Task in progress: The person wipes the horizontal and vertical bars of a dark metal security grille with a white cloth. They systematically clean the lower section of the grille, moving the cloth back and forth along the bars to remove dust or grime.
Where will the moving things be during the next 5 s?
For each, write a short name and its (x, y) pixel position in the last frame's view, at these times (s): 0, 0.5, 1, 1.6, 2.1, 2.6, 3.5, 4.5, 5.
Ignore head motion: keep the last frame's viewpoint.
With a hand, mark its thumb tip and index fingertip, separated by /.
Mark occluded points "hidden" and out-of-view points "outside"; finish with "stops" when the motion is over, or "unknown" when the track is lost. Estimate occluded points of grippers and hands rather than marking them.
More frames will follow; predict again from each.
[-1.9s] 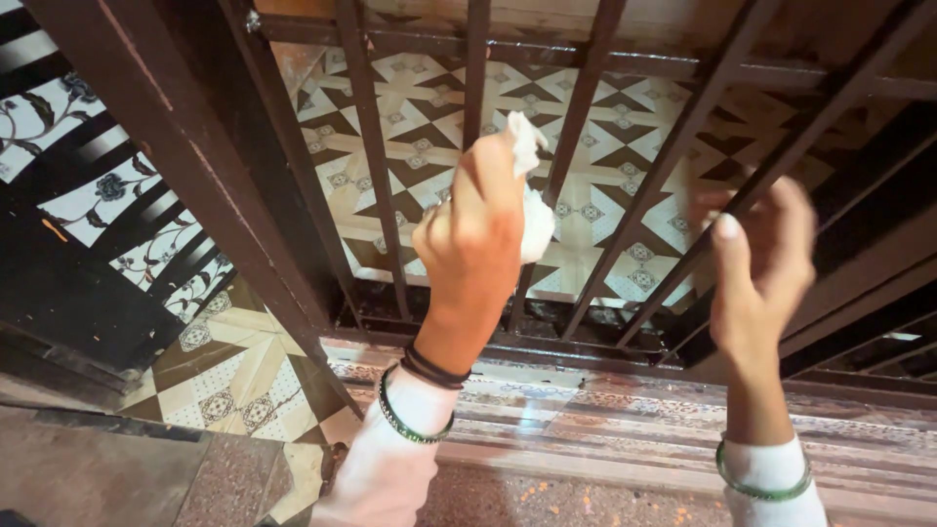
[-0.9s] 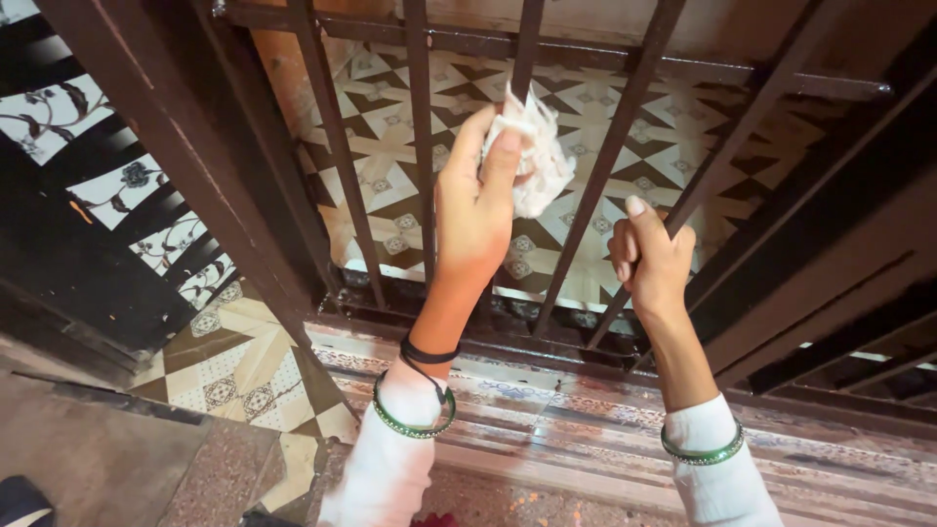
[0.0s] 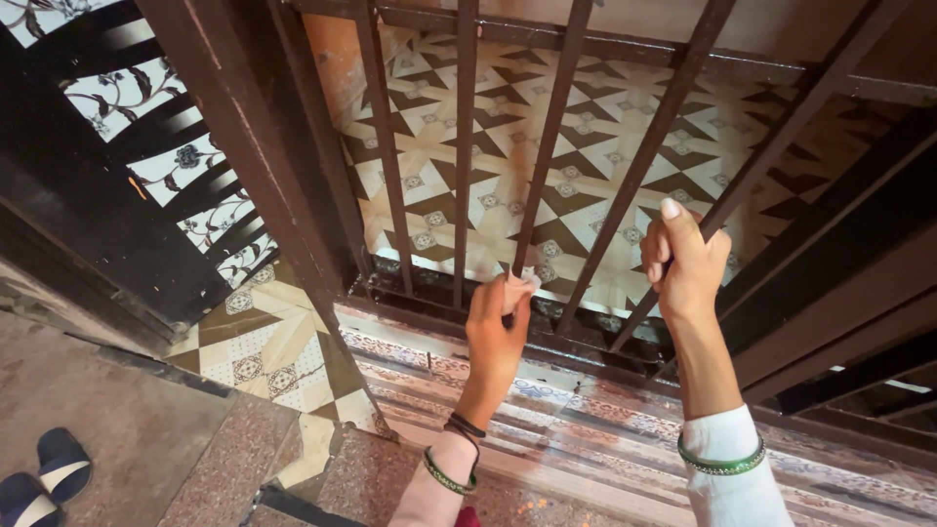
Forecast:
white cloth: (517, 290) (458, 297) (481, 83) (481, 184) (473, 277) (419, 279) (404, 112) (386, 291) (405, 279)
left hand: (526, 292)/(511, 273) (454, 314)/(444, 293) (503, 101)/(447, 48) (483, 189)/(459, 157) (478, 281)/(458, 257) (414, 298)/(404, 270) (402, 123)/(374, 85) (382, 313)/(377, 286) (394, 314)/(403, 280)
right hand: (671, 203)/(668, 253) (678, 202)/(676, 250) (690, 211)/(687, 254) (703, 217)/(696, 261) (720, 220)/(701, 265) (732, 218)/(710, 266) (726, 223)/(705, 273) (741, 236)/(726, 281) (767, 250)/(745, 291)

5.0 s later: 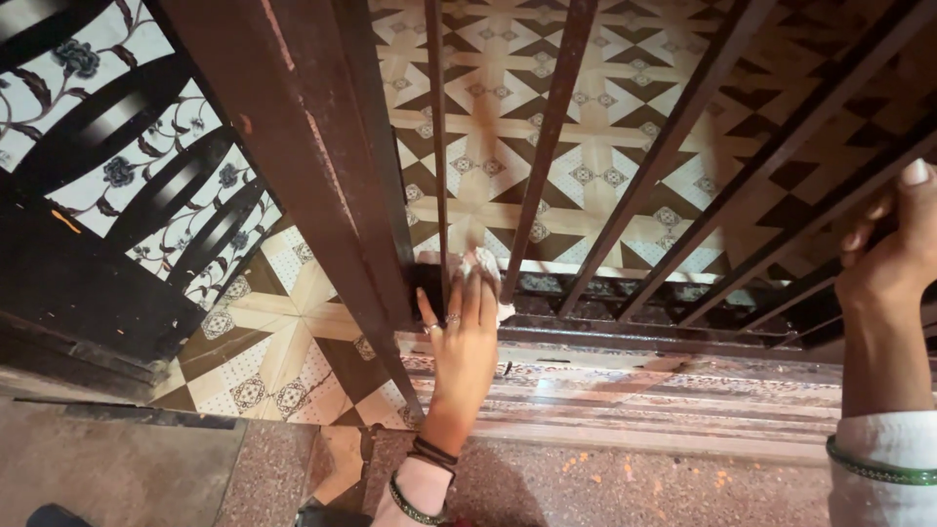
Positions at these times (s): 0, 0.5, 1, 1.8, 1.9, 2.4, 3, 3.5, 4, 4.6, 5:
white cloth: (482, 281) (483, 279) (538, 305) (547, 279) (546, 281) (524, 311) (548, 306) (732, 329) (613, 316) (490, 306) (601, 313)
left hand: (478, 321)/(481, 283) (480, 326)/(488, 287) (528, 352)/(541, 321) (547, 321)/(552, 284) (545, 326)/(553, 288) (533, 352)/(523, 304) (615, 359)/(554, 306) (754, 396)/(735, 322) (642, 360)/(617, 314) (547, 350)/(494, 303) (659, 383)/(616, 315)
right hand: (915, 178)/(884, 223) (916, 174)/(880, 221) (900, 174)/(875, 219) (881, 175)/(849, 224) (882, 176)/(849, 223) (881, 173)/(852, 224) (879, 169)/(846, 215) (869, 178)/(842, 229) (880, 177)/(849, 227) stops

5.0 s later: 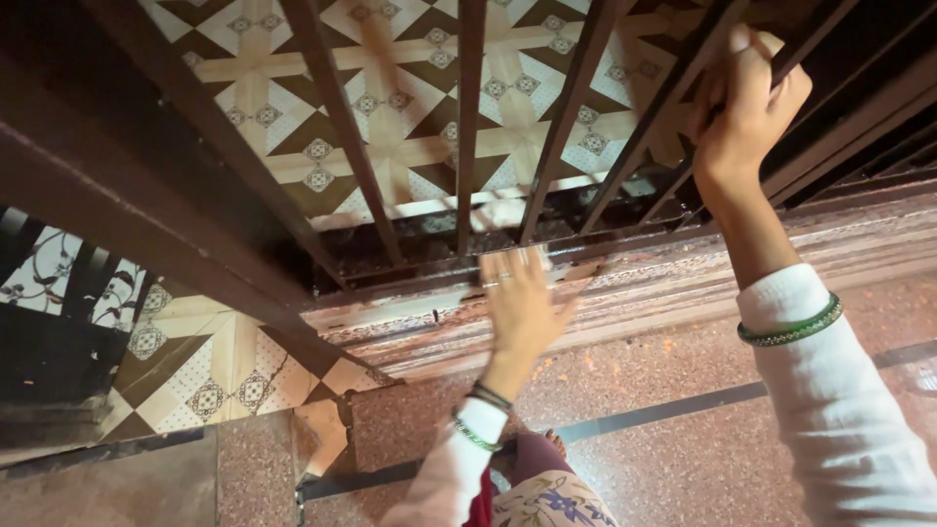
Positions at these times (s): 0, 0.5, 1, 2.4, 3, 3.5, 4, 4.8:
white cloth: (512, 244) (650, 228) (498, 253) (337, 293) (340, 303) (434, 263) (536, 254) (640, 282)
left hand: (580, 302)/(528, 242) (667, 303)/(660, 225) (513, 290)/(508, 244) (388, 302)/(297, 278) (369, 333)/(324, 294) (460, 283)/(439, 251) (553, 279)/(539, 243) (683, 322)/(643, 269)
right hand: (745, 36)/(729, 93) (744, 42)/(729, 100) (752, 37)/(729, 91) (760, 40)/(742, 84) (758, 34)/(737, 90) (729, 26)/(714, 80) (613, 301)/(610, 258) (656, 320)/(637, 292)

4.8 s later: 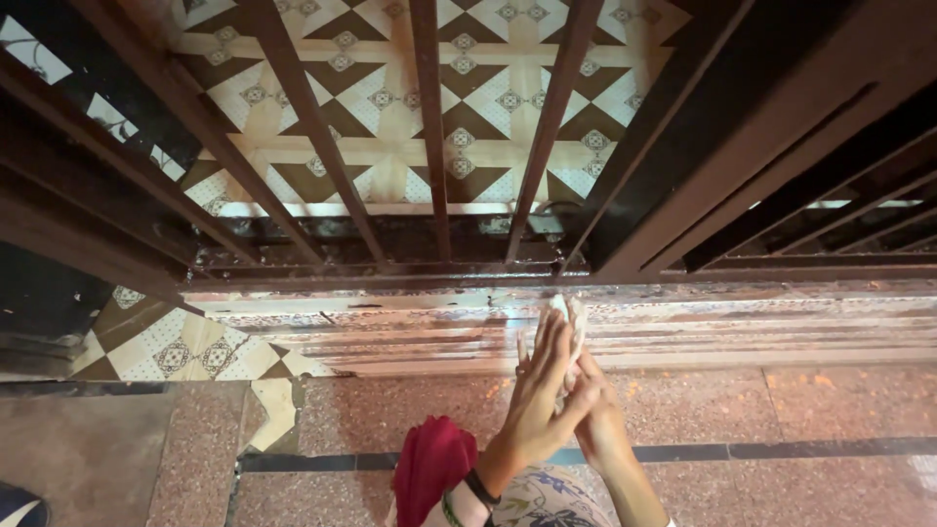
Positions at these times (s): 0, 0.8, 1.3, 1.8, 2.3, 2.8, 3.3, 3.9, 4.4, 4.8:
white cloth: (564, 329) (579, 270) (583, 265) (581, 258) (589, 303) (533, 256) (539, 254) (602, 327) (568, 282) (570, 281)
left hand: (588, 381)/(562, 318) (444, 320)/(424, 262) (446, 321)/(429, 273) (448, 320)/(433, 271) stops
right hand: (574, 372)/(568, 338) (559, 311)/(569, 259) (568, 305)/(565, 267) (571, 298)/(567, 253) (586, 335)/(595, 292) (525, 287)/(523, 222) (510, 289)/(528, 235) (573, 339)/(609, 310) (558, 272)/(582, 269) (566, 281)/(577, 283)

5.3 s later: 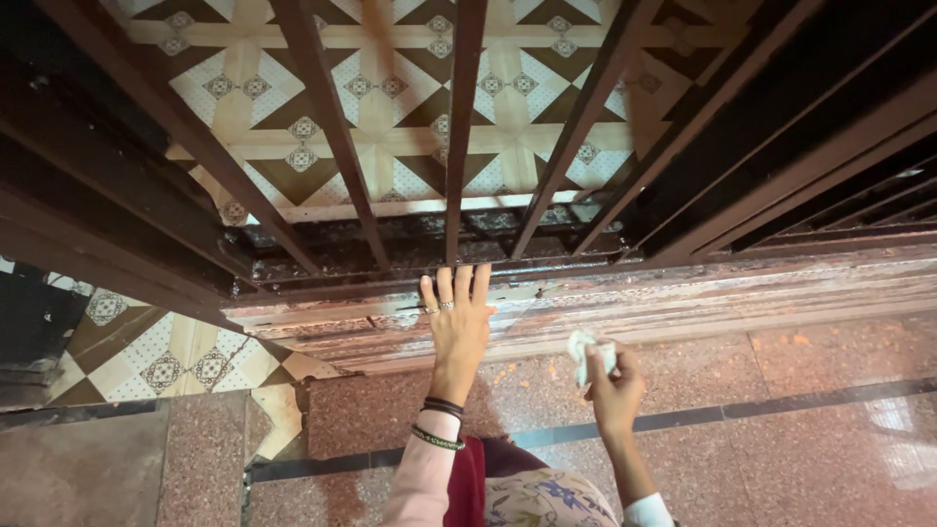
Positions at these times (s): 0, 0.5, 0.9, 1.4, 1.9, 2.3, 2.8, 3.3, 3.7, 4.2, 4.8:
white cloth: (590, 356) (718, 143) (638, 224) (621, 262) (588, 325) (623, 271) (658, 258) (775, 4) (610, 166) (573, 230) (606, 243)
right hand: (600, 344)/(601, 344) (715, 138)/(731, 115) (642, 222)/(645, 206) (622, 268)/(633, 248) (595, 327)/(607, 309) (621, 289)/(627, 271) (649, 275)/(657, 244) (728, 92)/outside (611, 182)/(649, 148) (577, 246)/(602, 211) (607, 260)/(650, 207)

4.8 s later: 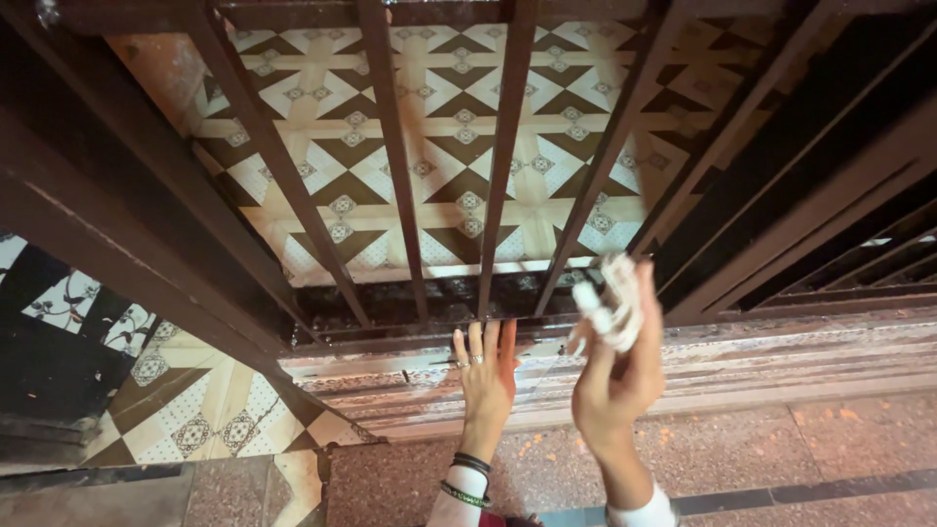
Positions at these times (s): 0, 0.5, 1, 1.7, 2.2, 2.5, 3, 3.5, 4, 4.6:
white cloth: (611, 302) (629, 106) (554, 285) (545, 300) (546, 374) (494, 362) (501, 175) (564, 161) (532, 265) (519, 311)
left hand: (519, 356)/(508, 320) (519, 364)/(515, 331) (522, 364)/(516, 330) (519, 357)/(519, 320) (534, 378)/(526, 350) (469, 376)/(464, 376) (516, 197)/(479, 209) (547, 166)/(539, 123) (515, 247)/(516, 235) (505, 310)/(492, 286)
right hand: (612, 318)/(646, 272) (629, 118)/(648, 83) (560, 275)/(554, 267) (553, 323)/(564, 283) (556, 376)/(550, 349) (591, 369)/(587, 346) (668, 270)/(724, 253) (636, 285)/(631, 285) (642, 284)/(635, 287) (644, 284)/(637, 285)

